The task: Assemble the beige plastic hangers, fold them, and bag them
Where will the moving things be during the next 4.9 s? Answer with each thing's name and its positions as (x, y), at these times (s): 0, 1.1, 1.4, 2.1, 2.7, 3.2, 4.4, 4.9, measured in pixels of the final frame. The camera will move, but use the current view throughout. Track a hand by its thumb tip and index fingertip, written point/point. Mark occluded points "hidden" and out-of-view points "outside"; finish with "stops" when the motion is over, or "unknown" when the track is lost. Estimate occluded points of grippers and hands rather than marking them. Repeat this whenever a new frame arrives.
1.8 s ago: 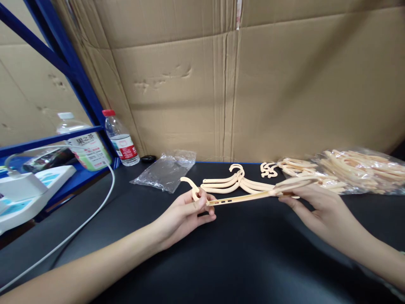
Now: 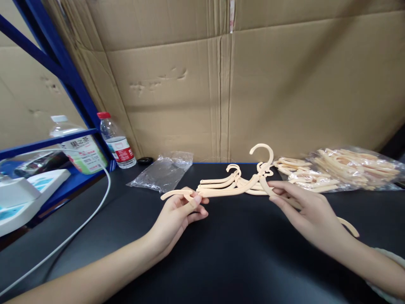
beige plastic hanger: (259, 177) (248, 200) (247, 200) (247, 198) (249, 197) (246, 196) (248, 202) (248, 202)
beige hanger end piece: (182, 193) (184, 203) (185, 199) (186, 198) (186, 198) (183, 195) stops
beige hanger end piece: hidden hidden hidden hidden hidden hidden (268, 165) (280, 156)
left hand: (205, 195)/(200, 200) (224, 258)/(241, 242) (224, 255)/(236, 239) (220, 251)/(235, 238) (221, 250)/(236, 235) (224, 250)/(234, 225) (224, 250)/(237, 237) (225, 242)/(237, 232)
right hand: (273, 195)/(266, 187) (263, 208)/(257, 213) (263, 206)/(259, 210) (261, 205)/(258, 207) (259, 205)/(255, 203) (254, 207)/(247, 191) (266, 172)/(268, 176) (285, 153)/(284, 156)

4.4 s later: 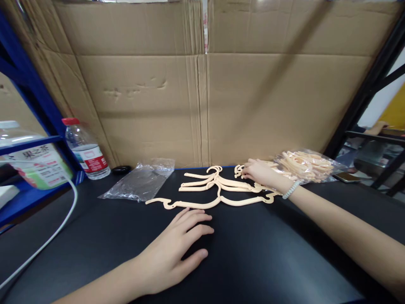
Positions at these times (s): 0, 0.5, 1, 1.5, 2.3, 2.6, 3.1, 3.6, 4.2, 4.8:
beige plastic hanger: (216, 182) (216, 182) (216, 182) (216, 182) (215, 184) (216, 178) (231, 160) (273, 141) (298, 121) (236, 190)
beige hanger end piece: (244, 168) (251, 160) (194, 211) (190, 209) (190, 209) (188, 210) (188, 210) (188, 210) (186, 208) (170, 202)
left hand: (204, 251)/(216, 236) (204, 242)/(215, 231) (206, 212)/(205, 220) (199, 206)/(197, 217) (204, 215)/(196, 218) (207, 218)/(197, 222) (207, 219)/(199, 220) (208, 221)/(202, 222) (206, 220)/(202, 220) (192, 206)/(189, 209)
right hand: (243, 175)/(245, 179) (254, 158)/(254, 160) (204, 226)/(205, 224) (246, 184)/(245, 190) (234, 190)/(235, 190) (233, 188)/(234, 191) (235, 176)/(238, 179) (256, 153)/(264, 152) (272, 140)/(275, 134) (257, 191)/(266, 200)

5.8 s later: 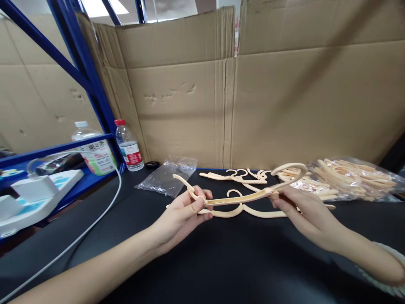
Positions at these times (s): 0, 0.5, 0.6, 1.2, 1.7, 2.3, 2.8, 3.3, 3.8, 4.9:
beige plastic hanger: (270, 191) (269, 193) (269, 193) (264, 200) (261, 193) (262, 193) (263, 193) (262, 196) (262, 200) (257, 196)
beige hanger end piece: (191, 191) (193, 190) (192, 190) (191, 191) (189, 192) (190, 192) (191, 192) (193, 194) (193, 194) (184, 195)
left hand: (206, 198)/(202, 201) (205, 200)/(201, 203) (204, 200)/(201, 202) (208, 204)/(198, 206) (208, 201)/(199, 206) (206, 198)/(200, 204) (205, 202)/(198, 205) (205, 206)/(199, 209) (206, 210)/(197, 209) (204, 207)/(195, 207)
right hand: (276, 198)/(275, 206) (279, 197)/(275, 201) (278, 197)/(274, 201) (273, 205)/(269, 210) (273, 203)/(265, 199) (273, 203)/(264, 198) (273, 202)/(264, 198) (274, 205)/(264, 201) (273, 210)/(263, 204) (267, 211)/(259, 200)

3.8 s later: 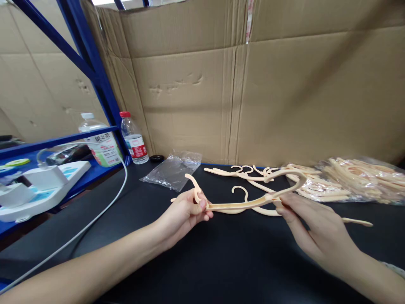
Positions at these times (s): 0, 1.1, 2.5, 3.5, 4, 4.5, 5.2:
beige plastic hanger: (271, 198) (266, 194) (250, 207) (254, 196) stops
beige hanger end piece: (197, 189) (188, 190) (190, 205) (201, 194) (192, 198) stops
beige hanger end piece: hidden hidden (268, 171) (268, 171) (268, 171) (263, 171) (272, 164)
left hand: (211, 206)/(202, 204) (209, 202)/(200, 202) (229, 269)/(245, 242) (226, 239)/(242, 219) (224, 238)/(242, 222) (224, 242)/(240, 227) (224, 244)/(240, 230)
right hand: (282, 209)/(272, 202) (275, 209)/(268, 198) (264, 216)/(254, 213) (272, 205)/(264, 202) (284, 183)/(279, 185) (260, 171)/(263, 172) (273, 167)/(273, 167)

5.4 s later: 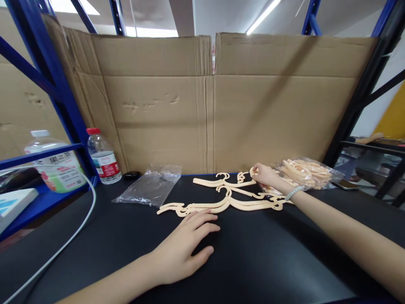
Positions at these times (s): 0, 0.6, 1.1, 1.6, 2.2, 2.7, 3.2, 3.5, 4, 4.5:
beige plastic hanger: (224, 182) (224, 182) (224, 182) (224, 182) (224, 182) (224, 183) (236, 161) (245, 169) (247, 187) (247, 186)
beige hanger end piece: (248, 174) (239, 178) (239, 179) (230, 175) (195, 210) (192, 209) (189, 202) (183, 197) (180, 195) (193, 185)
left hand: (208, 249)/(221, 234) (209, 250)/(222, 234) (210, 248)/(223, 235) (217, 232)/(223, 225) (207, 210)/(204, 217) (208, 214)/(199, 221) (202, 208)/(203, 209) (201, 206)/(197, 207) (195, 203)/(192, 208) (196, 200)/(194, 203)
right hand: (255, 177)/(252, 173) (239, 178)/(234, 181) (240, 179)/(239, 183) (239, 172)/(237, 172) (232, 189)/(224, 186) (237, 184)/(239, 189) (251, 171)/(250, 174) (255, 182)/(248, 174) (260, 195)/(255, 193) (260, 195)/(254, 193)

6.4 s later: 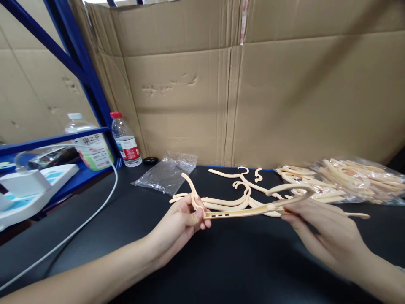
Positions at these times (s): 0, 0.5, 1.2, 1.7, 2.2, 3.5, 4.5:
beige plastic hanger: (273, 207) (267, 202) (264, 186) (249, 208) (250, 202) stops
beige hanger end piece: (194, 193) (187, 192) (192, 200) (190, 199) (190, 204) stops
beige hanger end piece: (258, 175) (258, 175) (258, 175) (258, 175) (258, 175) (258, 175) (237, 179)
left hand: (211, 212)/(201, 212) (209, 206)/(198, 206) (237, 297)/(253, 297) (224, 261)/(237, 236) (225, 252)/(230, 215) (227, 280)/(251, 255) (235, 243)/(241, 219)
right hand: (287, 215)/(281, 213) (282, 218)/(275, 211) (274, 204)/(270, 204) (263, 218)/(259, 223) (269, 213)/(255, 201) (274, 175)/(264, 176) (252, 183)/(255, 184)

